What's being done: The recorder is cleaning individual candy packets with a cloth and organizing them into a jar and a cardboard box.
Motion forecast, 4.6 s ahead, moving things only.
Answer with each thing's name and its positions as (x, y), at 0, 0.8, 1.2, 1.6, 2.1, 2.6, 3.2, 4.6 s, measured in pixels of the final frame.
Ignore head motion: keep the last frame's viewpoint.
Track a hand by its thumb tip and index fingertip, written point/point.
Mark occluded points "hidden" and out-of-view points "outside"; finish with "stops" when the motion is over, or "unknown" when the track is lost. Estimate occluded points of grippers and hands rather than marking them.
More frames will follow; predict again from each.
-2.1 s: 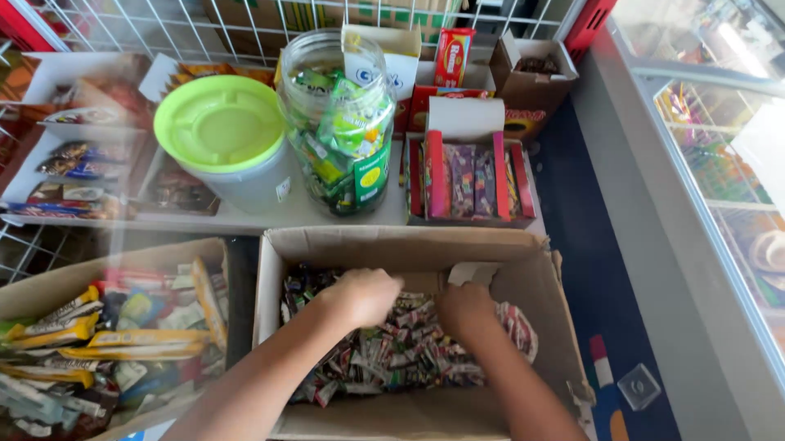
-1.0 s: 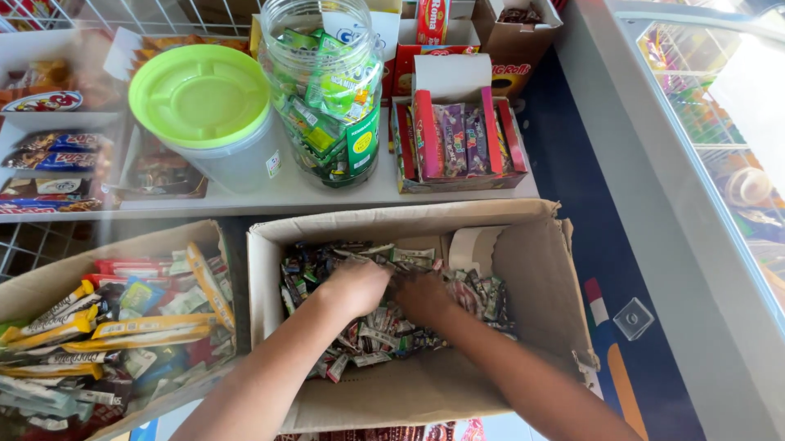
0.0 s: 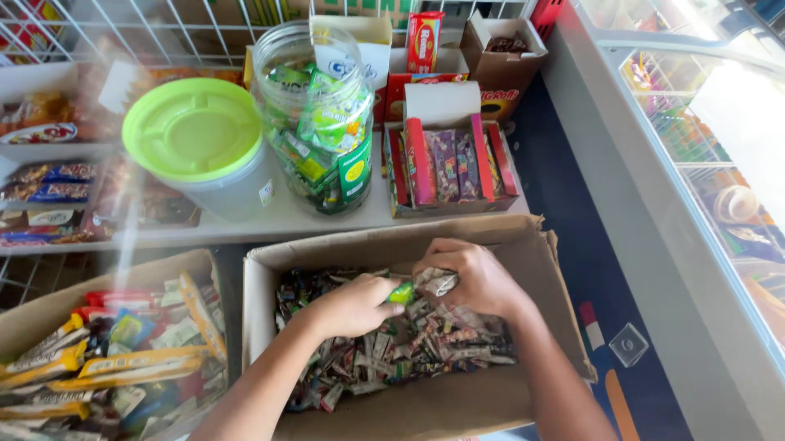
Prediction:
white checked cloth: (435, 283) (435, 252) (435, 257) (458, 249) (461, 271) (417, 279) (419, 258) (418, 293)
green Hexos candy packet: (400, 294) (404, 241) (399, 235) (403, 239) (419, 241) (396, 231) (384, 261) (407, 246)
left hand: (406, 317)/(402, 284) (388, 239)/(406, 207) (382, 233)/(401, 210) (379, 237)/(395, 209) (397, 231)/(416, 223) (370, 236)/(397, 239) (361, 245)/(394, 218) (375, 246)/(422, 211)
right hand: (441, 302)/(418, 271) (424, 254)/(430, 216) (427, 261)/(431, 231) (451, 247)/(459, 220) (439, 251)/(447, 234) (419, 282)/(418, 259) (418, 281)/(403, 235) (419, 297)/(420, 257)

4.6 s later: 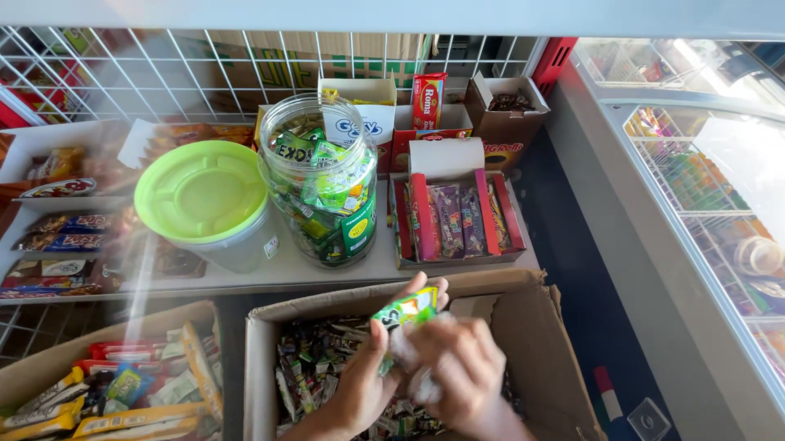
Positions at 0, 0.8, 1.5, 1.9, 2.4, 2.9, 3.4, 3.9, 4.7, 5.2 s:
white checked cloth: (417, 367) (464, 371) (443, 331) (418, 329) (441, 342) (420, 368) (420, 375) (455, 343) (463, 324) (499, 331)
green Hexos candy packet: (405, 318) (415, 332) (401, 343) (392, 329) (376, 331) (407, 299) (413, 303) (405, 307) (418, 325) (427, 326)
left hand: (371, 322)/(422, 279) (378, 308)/(403, 291) (384, 320)/(427, 291) (371, 307)/(421, 272) (347, 320)/(383, 267) (399, 334)/(392, 272) (386, 316)/(383, 312) (373, 314)/(390, 303) (391, 330)/(410, 321) (387, 325)/(411, 317)
right hand: (418, 370)/(418, 331) (441, 339)/(445, 324) (415, 337)/(428, 305) (409, 332)/(407, 302) (430, 318)/(434, 306) (411, 356)/(417, 329) (422, 374)/(406, 340) (442, 344)/(438, 313) (452, 330)/(454, 297) (489, 302)/(494, 282)

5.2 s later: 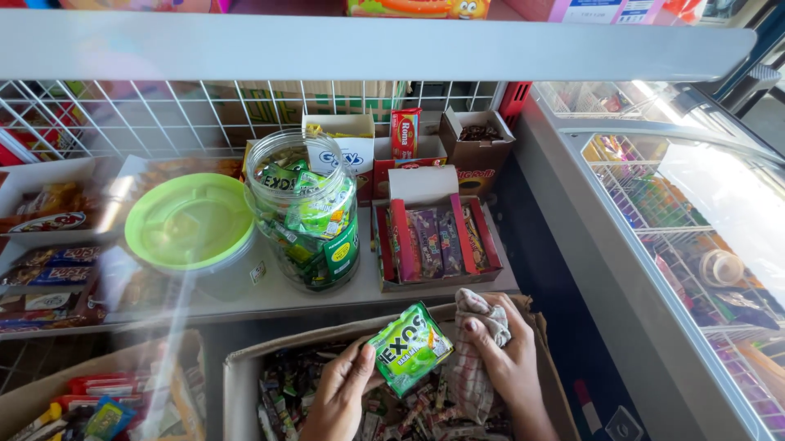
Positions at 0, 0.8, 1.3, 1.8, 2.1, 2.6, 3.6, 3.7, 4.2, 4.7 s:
white checked cloth: (476, 349) (419, 365) (439, 374) (391, 415) (418, 368) (411, 386) (440, 385) (436, 392) (440, 363) (403, 378)
green Hexos candy packet: (408, 348) (393, 342) (391, 341) (365, 344) (380, 349) (384, 344) (381, 365) (380, 366) (401, 323) (395, 326)
left hand: (370, 347)/(394, 339) (368, 348)/(387, 331) (371, 349)/(383, 323) (346, 336)/(362, 301) (364, 344)/(388, 315) (343, 341)/(377, 306) (340, 338)/(368, 330) (336, 337)/(366, 337) (354, 348)/(351, 306) (364, 364)/(392, 330)
right hand: (464, 321)/(469, 301) (405, 368)/(400, 332) (428, 351)/(428, 330) (392, 418)/(376, 387) (400, 372)/(400, 339) (402, 393)/(400, 356) (417, 363)/(421, 334) (399, 381)/(409, 359) (411, 353)/(422, 328) (399, 366)/(398, 337)

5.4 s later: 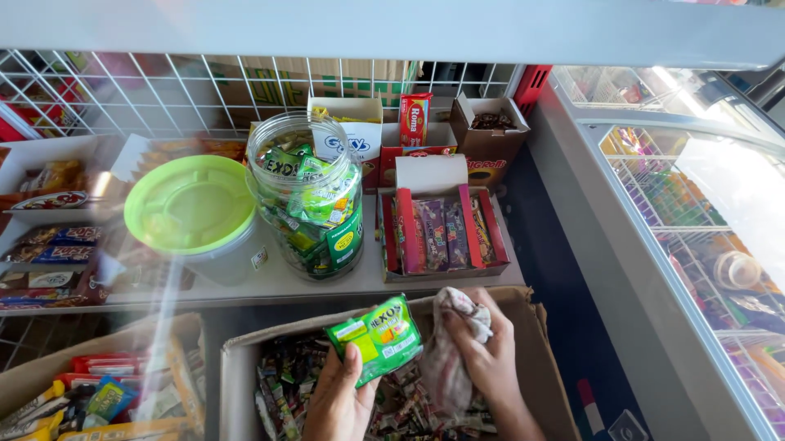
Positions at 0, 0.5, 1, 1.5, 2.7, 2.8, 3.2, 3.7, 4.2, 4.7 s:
white checked cloth: (453, 345) (398, 383) (397, 380) (427, 334) (421, 365) (400, 401) (414, 344) (368, 372) (368, 370) (361, 382)
green Hexos candy packet: (375, 339) (364, 322) (398, 323) (390, 321) (385, 374) (377, 352) (343, 352) (291, 180) (314, 140) (317, 160)
left hand: (349, 346)/(365, 314) (342, 344)/(351, 294) (356, 344)/(391, 344) (360, 333)/(394, 320) (374, 363)/(407, 316) (362, 358)/(398, 314) (328, 368)/(360, 301) (300, 176)/(295, 146) (310, 143)/(328, 125) (318, 152)/(321, 149)
right hand: (447, 323)/(447, 303) (392, 372)/(392, 352) (392, 367)/(397, 344) (408, 322)/(412, 300) (402, 359)/(407, 333) (388, 384)/(392, 356) (395, 347)/(407, 299) (393, 392)/(365, 337) (397, 397)/(364, 338) (392, 404)/(357, 355)

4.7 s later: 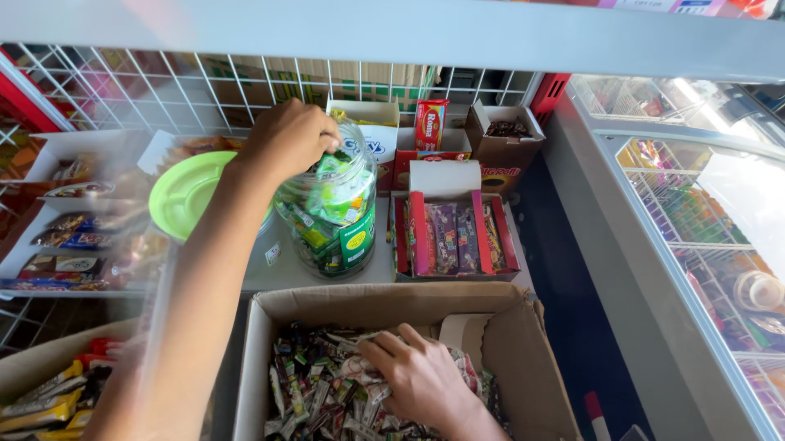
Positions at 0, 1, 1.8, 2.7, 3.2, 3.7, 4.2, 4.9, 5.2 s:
white checked cloth: (365, 371) outside outside (440, 341) (460, 341) (440, 346) (466, 370) (412, 398) (462, 362)
green Hexos candy packet: hidden hidden hidden (408, 319) (411, 339) (411, 331) (422, 352) (391, 358) (398, 351)
left hand: (335, 144)/(338, 141) (386, 371)/(393, 371) (386, 382)/(389, 372) (415, 343)/(411, 323) (407, 336)/(426, 305) (402, 339)/(430, 304) (400, 335)/(437, 312) (387, 335)/(410, 312) (380, 326)/(418, 292)
right hand: (394, 395)/(363, 344) outside/(381, 399) (379, 432)/(387, 382) (433, 327)/(454, 305) (458, 324)/(472, 309) (430, 336)/(446, 316) (467, 329)/(461, 307) (388, 425)/(376, 420) (439, 379)/(509, 348)

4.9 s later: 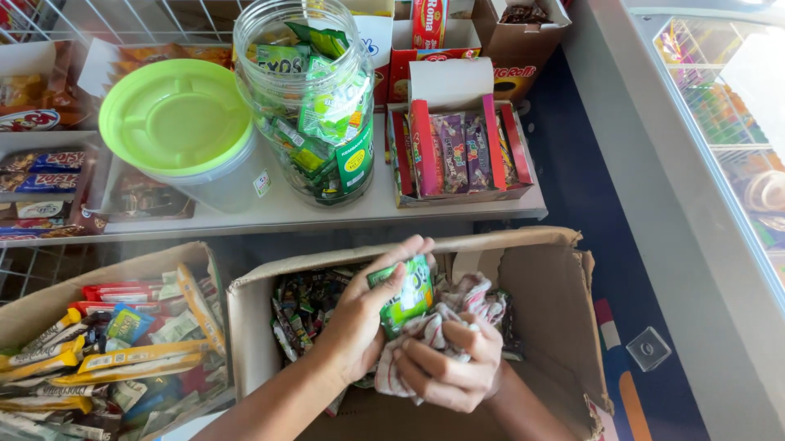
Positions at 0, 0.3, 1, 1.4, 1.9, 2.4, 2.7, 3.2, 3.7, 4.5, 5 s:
white checked cloth: (432, 333) (488, 294) (411, 320) (478, 256) (424, 310) (532, 280) (468, 304) (479, 336) (428, 342) (473, 330) (425, 332)
green Hexos candy packet: (406, 294) (416, 287) (392, 259) (381, 272) (410, 258) (376, 277) (426, 336) (452, 325) (418, 283) (431, 291) (415, 273)
left hand: (401, 271)/(421, 244) (395, 262)/(431, 222) (355, 267)/(393, 198) (326, 264)/(370, 197) (370, 272)/(423, 215) (317, 256)/(385, 216) (396, 321)/(454, 308) (431, 404)/(437, 275) (403, 318)/(441, 282) (424, 352)/(405, 252) (379, 282)/(416, 246)
right hand: (407, 361)/(396, 359) (464, 314)/(539, 276) (398, 334)/(383, 317) (474, 270)/(476, 237) (414, 311)/(414, 287) (544, 280)/(560, 247) (453, 355)/(460, 280) (437, 360)/(482, 322) (417, 362)/(425, 325) (445, 330)/(474, 312) (405, 346)/(418, 315)

